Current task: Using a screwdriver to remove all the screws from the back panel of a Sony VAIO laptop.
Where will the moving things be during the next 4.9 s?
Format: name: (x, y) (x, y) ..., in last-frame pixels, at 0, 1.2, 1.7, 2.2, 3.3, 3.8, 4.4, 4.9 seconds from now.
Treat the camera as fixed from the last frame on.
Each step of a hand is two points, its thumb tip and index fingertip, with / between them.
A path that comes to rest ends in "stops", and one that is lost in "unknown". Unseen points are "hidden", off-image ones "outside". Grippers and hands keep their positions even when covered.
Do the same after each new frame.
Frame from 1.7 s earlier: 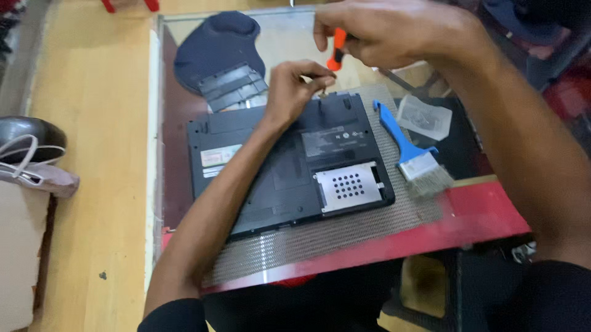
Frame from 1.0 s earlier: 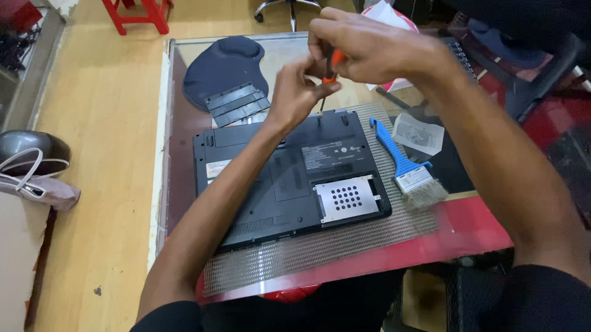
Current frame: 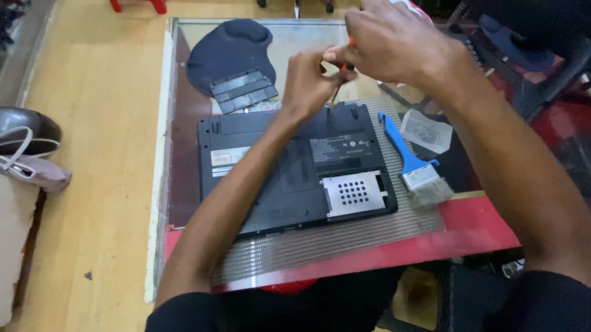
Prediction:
orange and black screwdriver: (345, 69) (351, 72) (353, 71) (348, 70) (409, 67) (395, 77) (388, 72) (383, 72)
left hand: (358, 78)/(349, 70) (356, 80)/(366, 61) (361, 88)/(352, 89) (360, 89)/(348, 94) (360, 100)/(362, 97) (351, 107)/(363, 107) (357, 113)/(364, 114) (355, 105)/(364, 105)
right hand: (335, 56)/(355, 47) (373, 61)/(345, 55) (369, 65)/(359, 39) (422, 26)/(402, 13) (423, 47)/(432, 41) (406, 68)/(406, 62) (389, 64)/(394, 55) (396, 65)/(377, 57)

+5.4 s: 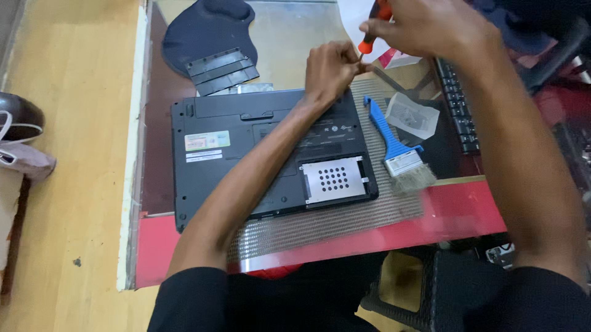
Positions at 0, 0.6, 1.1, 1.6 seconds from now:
orange and black screwdriver: (366, 46) (369, 48) (402, 31) (364, 47)
left hand: (382, 65)/(363, 69) (382, 61)/(378, 51) (369, 86)/(366, 86) (352, 95)/(357, 96)
right hand: (370, 34)/(385, 34) (376, 29)/(378, 26) (430, 11)/(436, 15) (385, 12)/(400, 34)

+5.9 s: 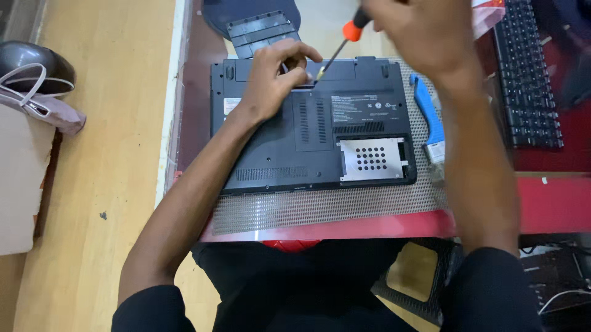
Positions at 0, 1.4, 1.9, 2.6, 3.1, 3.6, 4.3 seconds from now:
orange and black screwdriver: (352, 31) (296, 57) (291, 59) (314, 54) (281, 58) (246, 61) (208, 142)
left hand: (311, 80)/(323, 71) (300, 79)/(304, 74) (309, 87)/(301, 87) (292, 85)/(305, 72) (274, 79)/(271, 83) (238, 96)/(244, 103) (218, 161)/(225, 164)
right hand: outside/(383, 10) (309, 50)/(308, 37) (344, 4)/(338, 28) (317, 21)/(323, 9) unknown

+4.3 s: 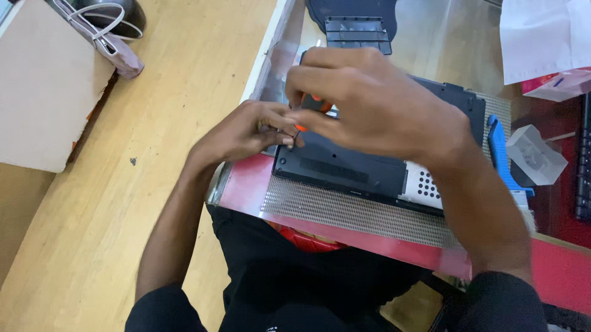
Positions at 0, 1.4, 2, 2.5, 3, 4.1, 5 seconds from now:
orange and black screwdriver: (302, 124) (330, 39) (323, 33) (319, 34) (321, 36) (356, 17) (360, 16)
left hand: (297, 145)/(303, 149) (321, 57)/(327, 55) (318, 55)/(323, 63) (333, 62)/(314, 65) (333, 63)/(312, 71) (285, 77)/(313, 59) (296, 69)/(305, 57)
right hand: (294, 119)/(306, 100) (338, 20)/(361, 26) outside (322, 14)/outside (329, 11)/outside outside outside

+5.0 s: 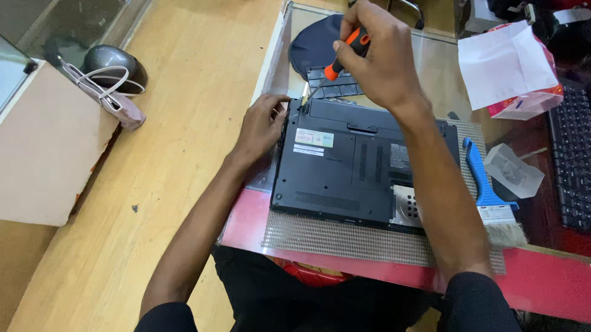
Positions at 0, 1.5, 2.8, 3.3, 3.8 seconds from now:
orange and black screwdriver: (331, 72) (311, 72) (309, 79) (320, 65) (339, 49)
left hand: (284, 114)/(291, 103) (320, 89)/(308, 98) (322, 91)/(306, 102) (292, 98)/(309, 85) (299, 92)/(306, 94)
right hand: (337, 47)/(344, 41) (299, 58)/(314, 55) (312, 53)/(328, 42) (329, 45)/(326, 41) (354, 19)/(378, 33)

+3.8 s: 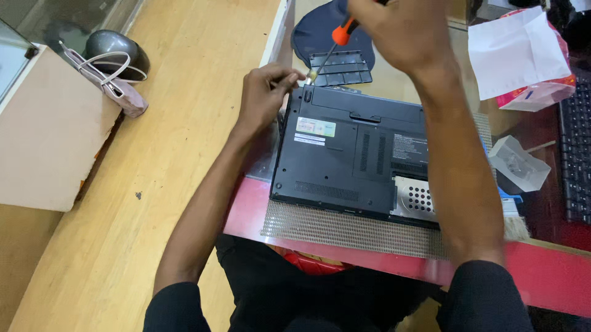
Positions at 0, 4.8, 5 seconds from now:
orange and black screwdriver: (341, 35) hidden (361, 51)
left hand: (300, 80)/(307, 82) (313, 90)/(321, 101) (319, 82)/(329, 92)

